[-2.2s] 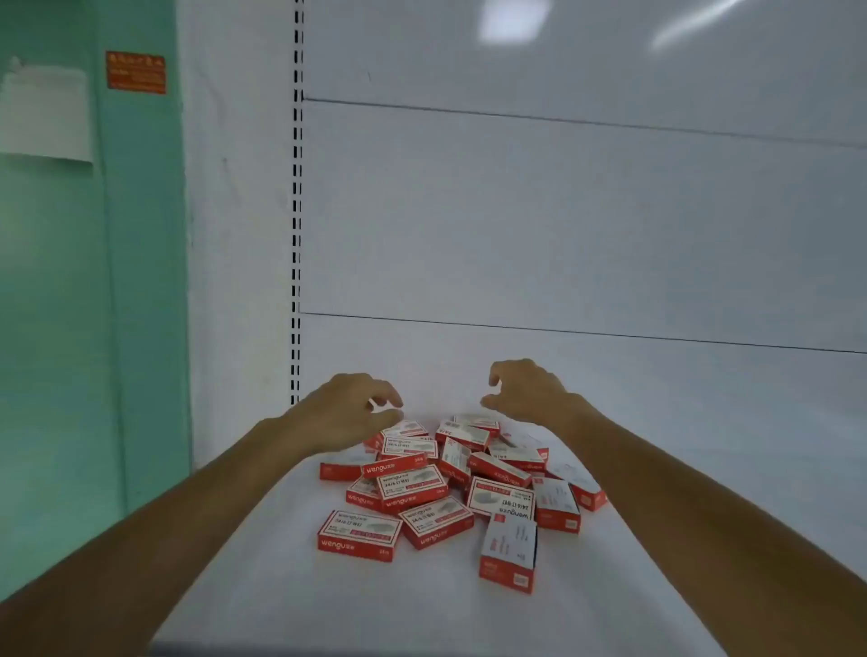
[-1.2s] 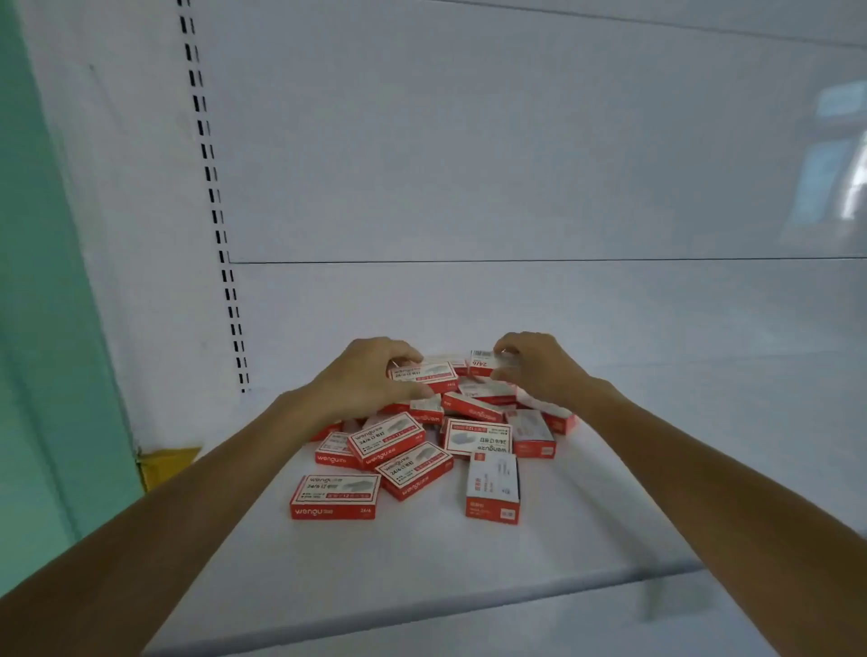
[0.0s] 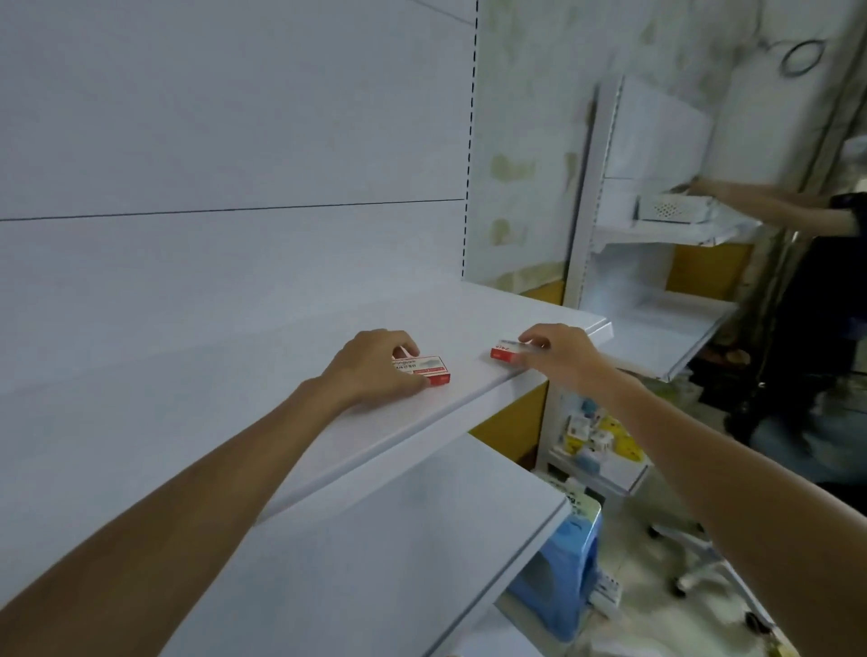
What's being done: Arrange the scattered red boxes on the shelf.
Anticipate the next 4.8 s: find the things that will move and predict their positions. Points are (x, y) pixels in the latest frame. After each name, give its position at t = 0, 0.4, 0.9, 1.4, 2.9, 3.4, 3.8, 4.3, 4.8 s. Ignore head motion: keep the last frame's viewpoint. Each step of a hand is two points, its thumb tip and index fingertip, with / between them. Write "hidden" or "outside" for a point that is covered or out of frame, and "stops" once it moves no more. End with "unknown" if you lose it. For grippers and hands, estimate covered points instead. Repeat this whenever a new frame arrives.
red and white staple box: (421, 370) (423, 295) (400, 280) (425, 290) hidden hidden hidden hidden (422, 293)
red and white staple box: (511, 352) (500, 289) (447, 277) (448, 284) hidden hidden hidden hidden (455, 283)
thick red box with white top: outside outside outside outside outside outside outside outside (105, 418)
thick red box with white top: outside outside outside outside outside outside outside outside (255, 377)
left hand: (429, 378)/(420, 357) (428, 302)/(418, 289) (407, 285)/(397, 276) (430, 291)/(419, 283) outside outside outside outside (111, 447)/(105, 397)
right hand: (509, 354)/(517, 341) (500, 289)/(506, 283) (450, 278)/(448, 271) (451, 285)/(443, 283) outside outside outside outside (226, 412)/(244, 356)

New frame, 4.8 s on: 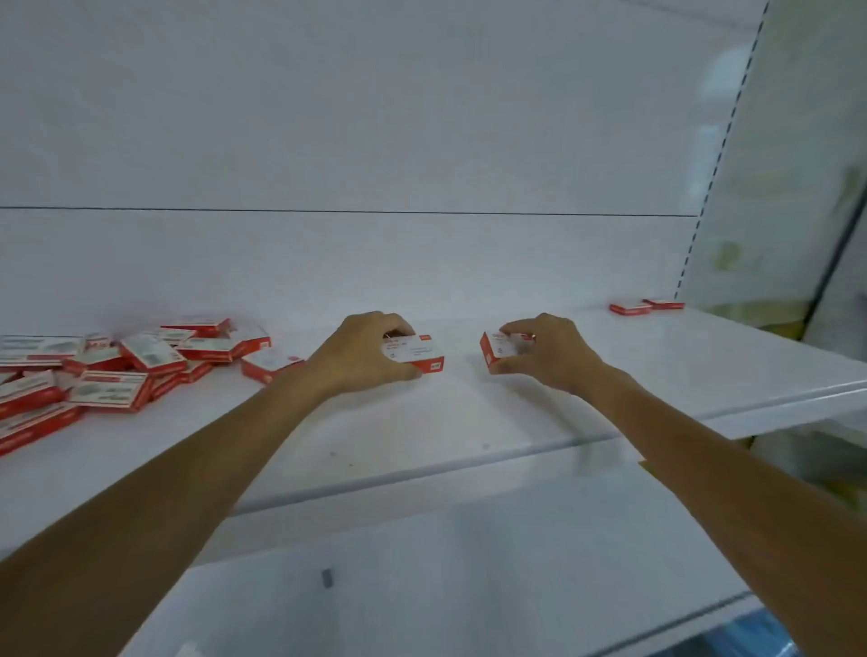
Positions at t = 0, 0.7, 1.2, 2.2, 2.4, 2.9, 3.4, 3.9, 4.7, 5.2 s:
thick red box with white top: (413, 354) (561, 298) (529, 318) stops
thick red box with white top: (505, 350) (602, 290) (566, 309) hidden hidden hidden hidden hidden (565, 310) (565, 310)
red and white staple box: (24, 393) (24, 393) (24, 393) (24, 393) (24, 393) (25, 399) (57, 392) (83, 383) (388, 373) (636, 375)
red and white staple box: (152, 354) (152, 354) (152, 354) (152, 354) (152, 354) (152, 354) (141, 344) (128, 340) (460, 375) (767, 379)
left hand: (422, 373)/(418, 338) (569, 309)/(556, 286) (537, 323)/(524, 306) (148, 383)/(156, 395) (12, 454)/(21, 458) outside (47, 402)/(27, 372) (37, 400)/(34, 366) (364, 396)/(366, 368) (659, 394)/(647, 364)
right hand: (486, 370)/(497, 331) (596, 299)/(595, 280) (558, 311)/(559, 302) (258, 361)/(238, 332) (171, 403)/(156, 368) (170, 362)/(172, 336) (137, 345)/(165, 342) (139, 357)/(156, 327) (469, 381)/(466, 348) (767, 385)/(758, 359)

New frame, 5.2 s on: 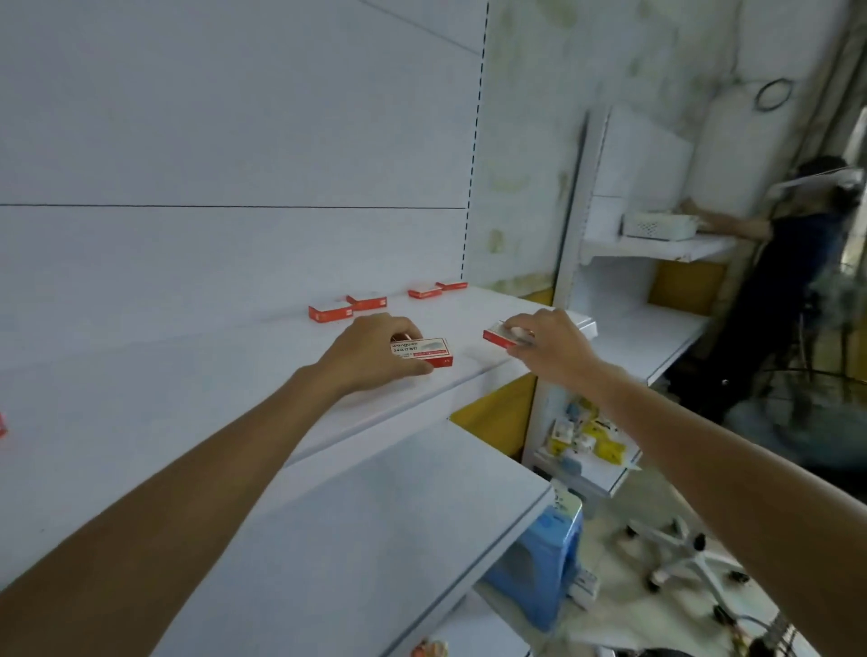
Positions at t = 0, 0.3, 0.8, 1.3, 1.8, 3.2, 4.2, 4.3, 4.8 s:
red and white staple box: (421, 352) (475, 342) (485, 298) (437, 292) (438, 297) hidden hidden hidden hidden
red and white staple box: (507, 337) (553, 332) (546, 278) (478, 274) (461, 283) hidden hidden hidden hidden
left hand: (432, 366)/(423, 342) (488, 352)/(474, 335) (493, 307)/(486, 293) (445, 298)/(432, 287) (446, 298)/(431, 290) outside outside outside outside
right hand: (508, 342)/(503, 322) (564, 334)/(551, 318) (552, 281)/(544, 271) (482, 277)/(474, 271) (465, 289)/(455, 280) (58, 452)/outside outside outside outside

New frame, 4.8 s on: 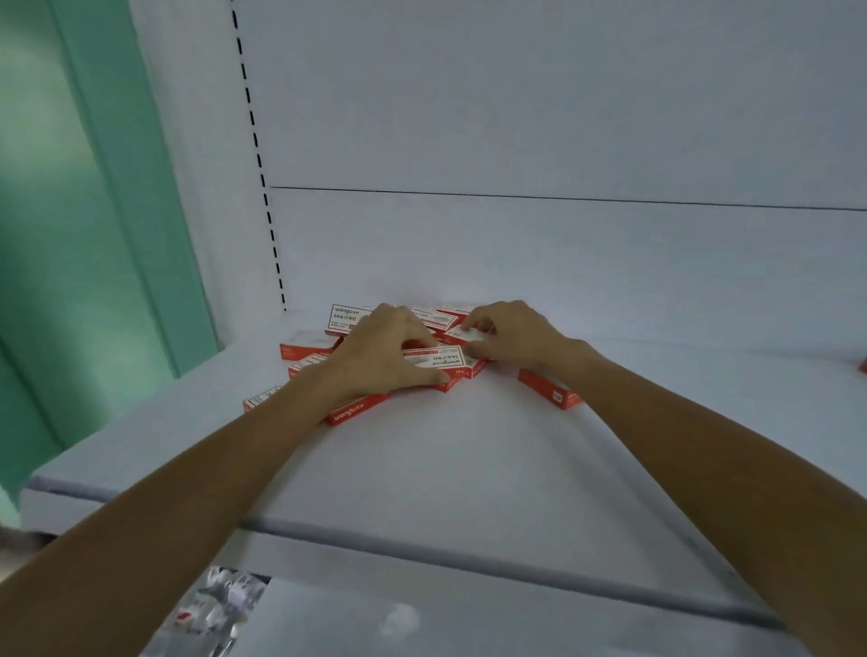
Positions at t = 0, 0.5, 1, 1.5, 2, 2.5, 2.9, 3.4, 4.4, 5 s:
red and white staple box: (435, 359) (549, 365) outside outside outside outside outside stops
red and white staple box: (465, 336) (612, 354) outside outside outside outside outside outside stops
red and white staple box: (499, 372) (499, 372) (499, 372) (499, 372) (499, 372) (499, 372) (499, 372) (499, 372) (499, 372) (425, 368)
left hand: (452, 375)/(442, 345) (567, 388)/(556, 353) outside outside outside outside outside outside (446, 512)/(441, 483) (369, 408)/(337, 374)
right hand: (462, 346)/(459, 324) (606, 366)/(614, 343) outside outside outside outside outside outside (521, 417)/(491, 383) (414, 377)/(451, 368)

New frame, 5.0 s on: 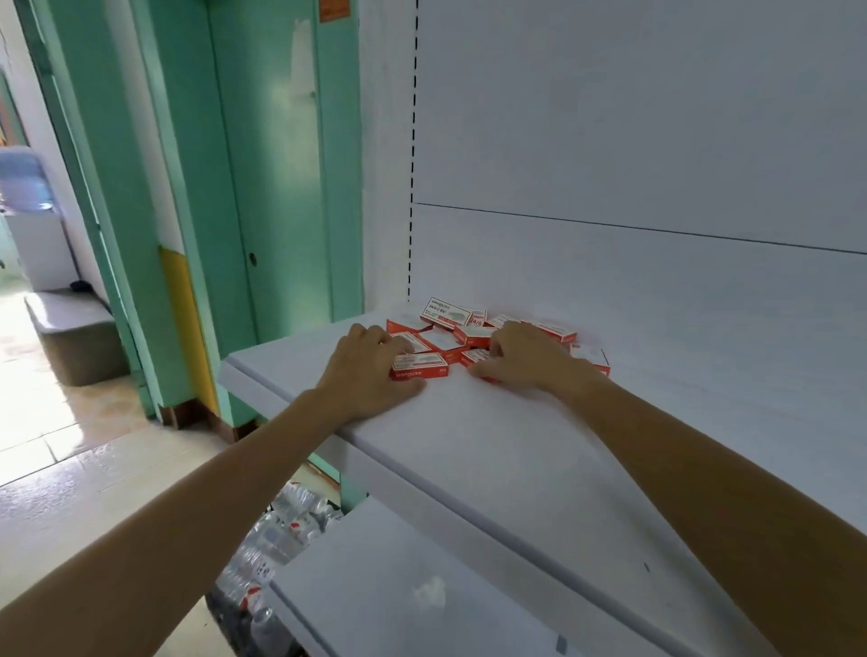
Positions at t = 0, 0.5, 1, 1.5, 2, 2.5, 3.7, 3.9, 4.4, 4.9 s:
red and white staple box: (419, 364) (420, 364) (512, 379) outside hidden outside outside outside stops
red and white staple box: (478, 358) (471, 363) (587, 409) outside hidden hidden hidden hidden hidden hidden
left hand: (423, 375)/(411, 346) (426, 368)/(422, 360) (505, 385)/(521, 361) outside unknown
right hand: (471, 366)/(504, 366) (468, 364)/(490, 379) (571, 410)/(599, 393) outside unknown

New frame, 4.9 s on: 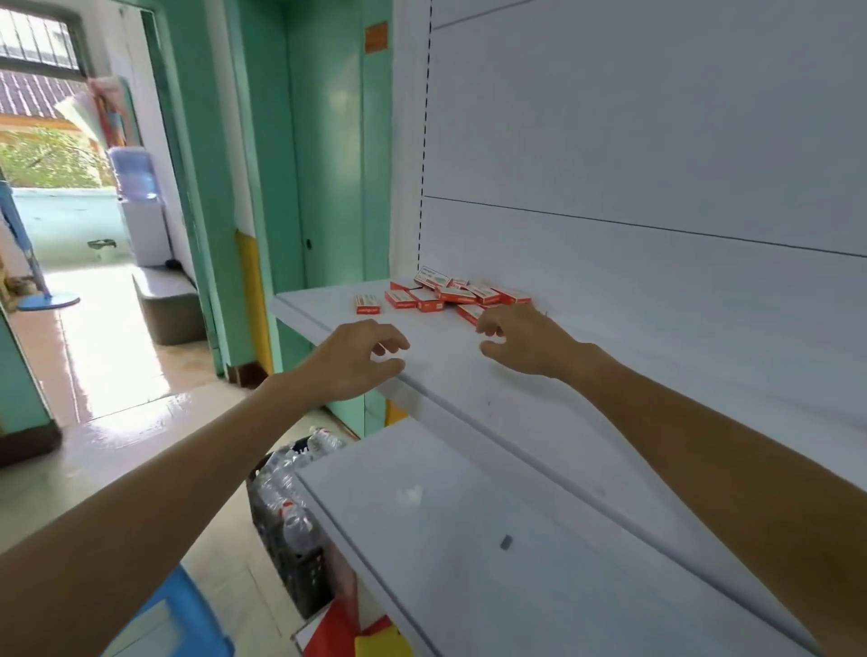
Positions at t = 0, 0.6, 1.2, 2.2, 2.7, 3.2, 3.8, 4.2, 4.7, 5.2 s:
red and white staple box: (367, 303) (366, 304) (391, 310) (456, 319) (694, 431) outside outside outside outside outside
red and white staple box: (455, 294) (455, 294) (441, 291) (506, 315) outside hidden hidden outside outside outside
left hand: (402, 358)/(407, 346) (349, 300)/(378, 292) (374, 305)/(392, 297) (447, 324)/(457, 311) (691, 450)/(699, 425) outside outside outside outside outside
right hand: (479, 341)/(477, 328) (470, 284)/(470, 277) (431, 297)/(441, 288) (498, 325)/(516, 311) (842, 490)/outside unknown

